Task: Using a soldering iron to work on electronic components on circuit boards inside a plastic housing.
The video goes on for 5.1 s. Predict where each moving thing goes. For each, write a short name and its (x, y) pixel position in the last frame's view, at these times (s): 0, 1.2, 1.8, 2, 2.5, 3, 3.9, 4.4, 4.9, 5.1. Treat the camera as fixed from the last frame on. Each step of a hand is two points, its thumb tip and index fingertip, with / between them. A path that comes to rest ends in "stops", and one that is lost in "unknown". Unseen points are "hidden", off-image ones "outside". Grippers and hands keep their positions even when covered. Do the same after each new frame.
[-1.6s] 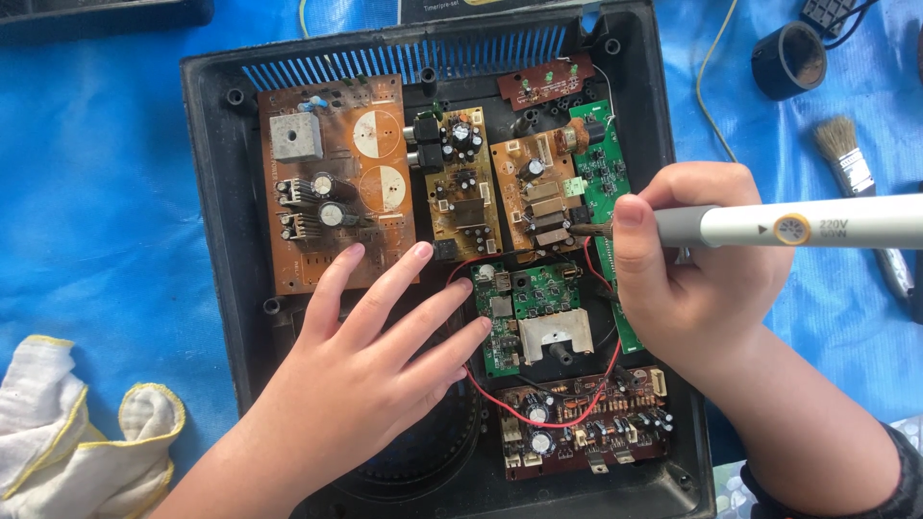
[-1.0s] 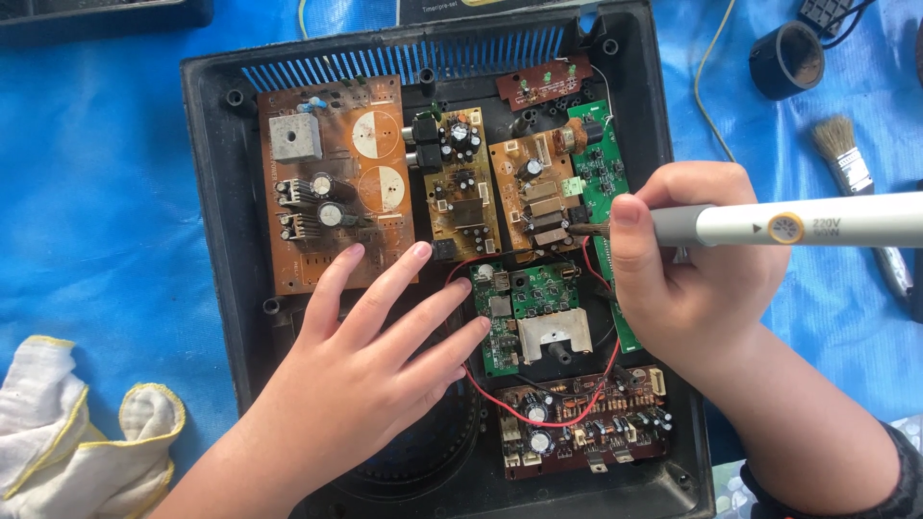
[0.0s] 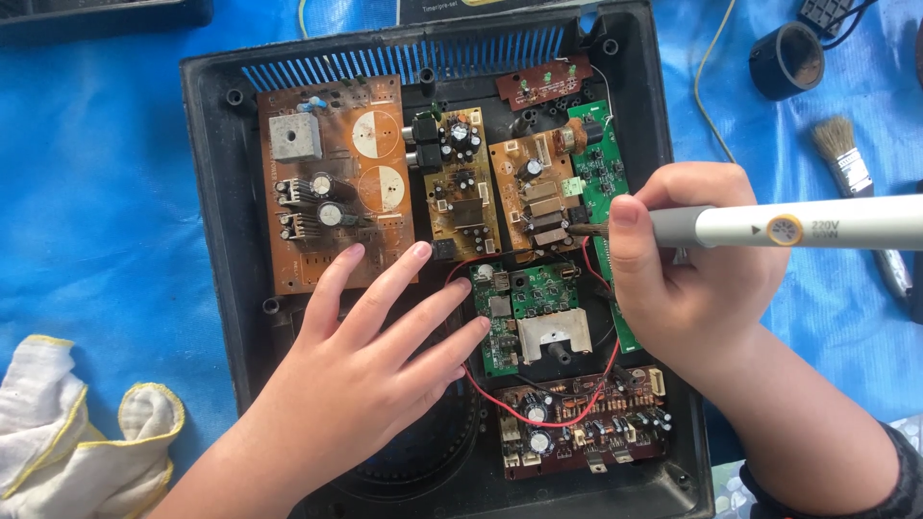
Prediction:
white and grey soldering iron: (741, 226) (743, 225) (792, 233) (747, 223) (741, 219) stops
right hand: (628, 200)/(647, 213) (630, 199)/(648, 215) (665, 197)/(679, 198) (632, 195)/(648, 196) (624, 194)/(642, 197) stops

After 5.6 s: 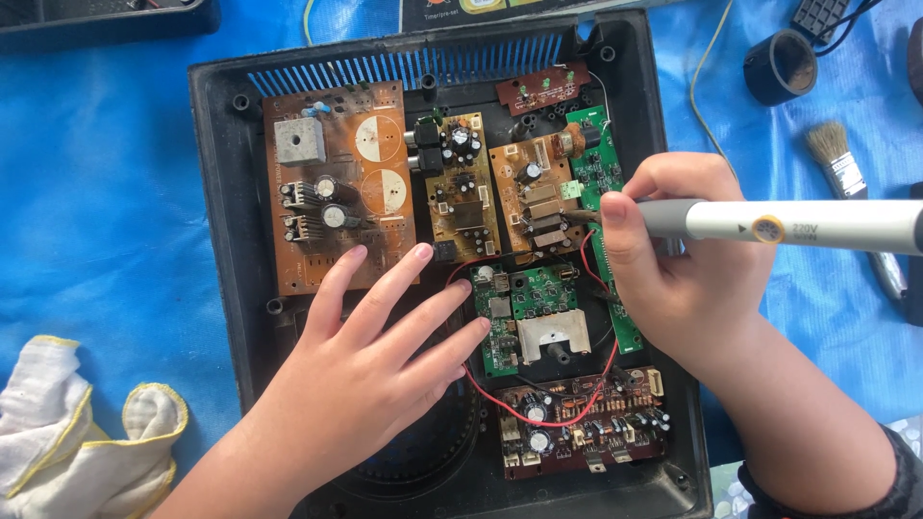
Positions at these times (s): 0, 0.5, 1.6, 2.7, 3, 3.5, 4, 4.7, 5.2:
white and grey soldering iron: (730, 221) (730, 220) (732, 219) (719, 263) (693, 249) (690, 246) (688, 239) stops
right hand: (618, 197)/(634, 201) (617, 196)/(633, 202) (618, 195)/(637, 199) (604, 260)/(616, 267) (596, 253)/(606, 263) (595, 253)/(603, 261) (597, 248)/(600, 259) stops

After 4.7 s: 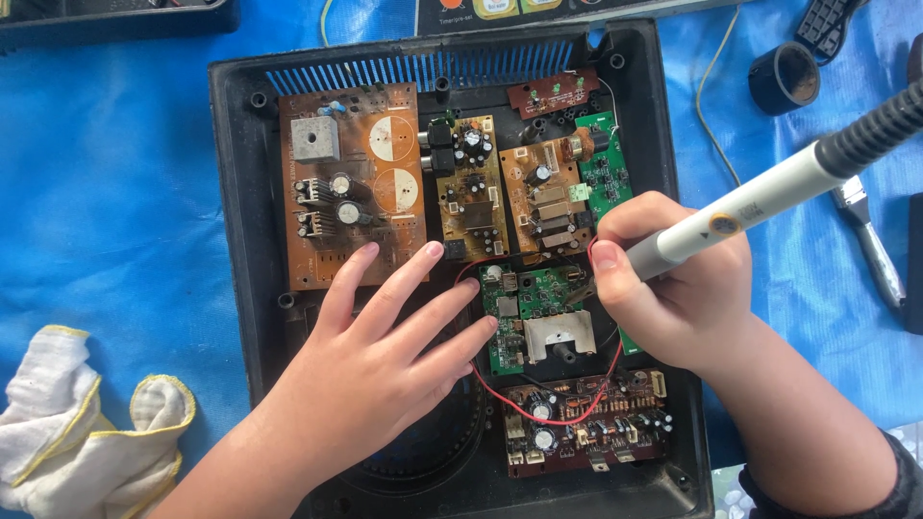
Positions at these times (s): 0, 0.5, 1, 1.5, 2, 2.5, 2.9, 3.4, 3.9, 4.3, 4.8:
right hand: (603, 244)/(609, 258) (603, 243)/(609, 257) (599, 256)/(605, 260) (590, 253)/(596, 261) stops

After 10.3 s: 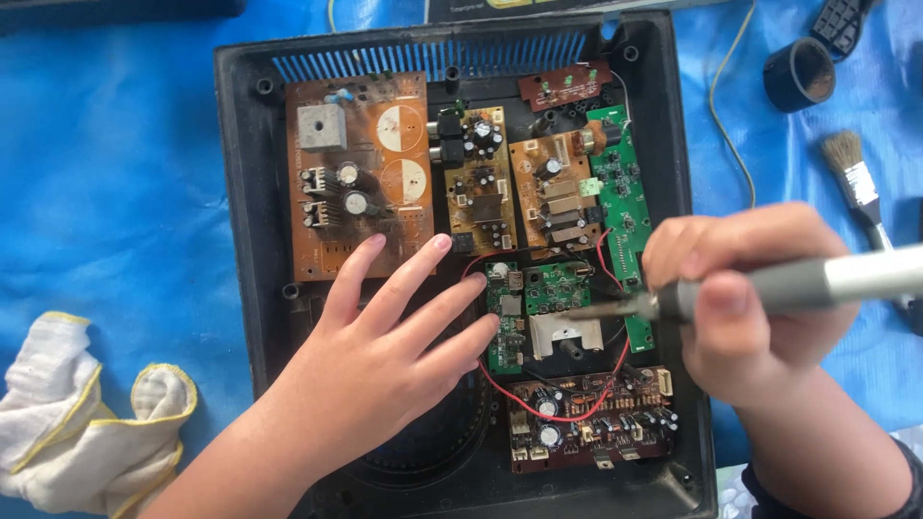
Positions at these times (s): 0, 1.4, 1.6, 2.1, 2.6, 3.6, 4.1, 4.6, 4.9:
white and grey soldering iron: (858, 277) (671, 297) (672, 297) (677, 308) stops
right hand: (689, 282)/(681, 269) (560, 316)/(573, 303) stops

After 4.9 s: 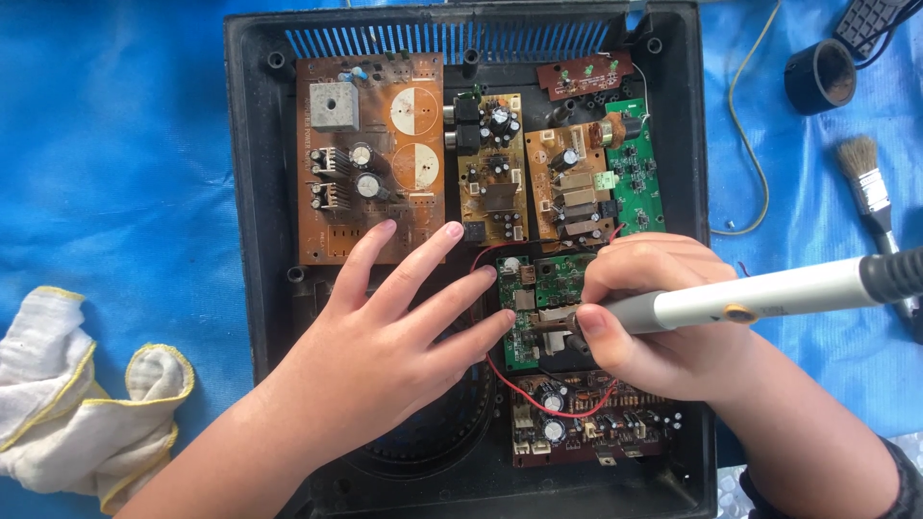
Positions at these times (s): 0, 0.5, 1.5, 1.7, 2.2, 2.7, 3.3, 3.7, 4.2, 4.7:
white and grey soldering iron: (699, 304) (699, 305) (702, 305) (720, 307) (702, 309) (703, 309) (703, 313) (722, 308) (716, 304) (716, 311)
right hand: (579, 309)/(590, 302) (578, 309)/(589, 302) (583, 308)/(591, 302) (591, 305)/(598, 297) (579, 307)/(585, 284) (576, 311)/(585, 284) (575, 310)/(586, 284) (591, 295)/(599, 277) (590, 288)/(601, 270) (589, 291)/(605, 270)

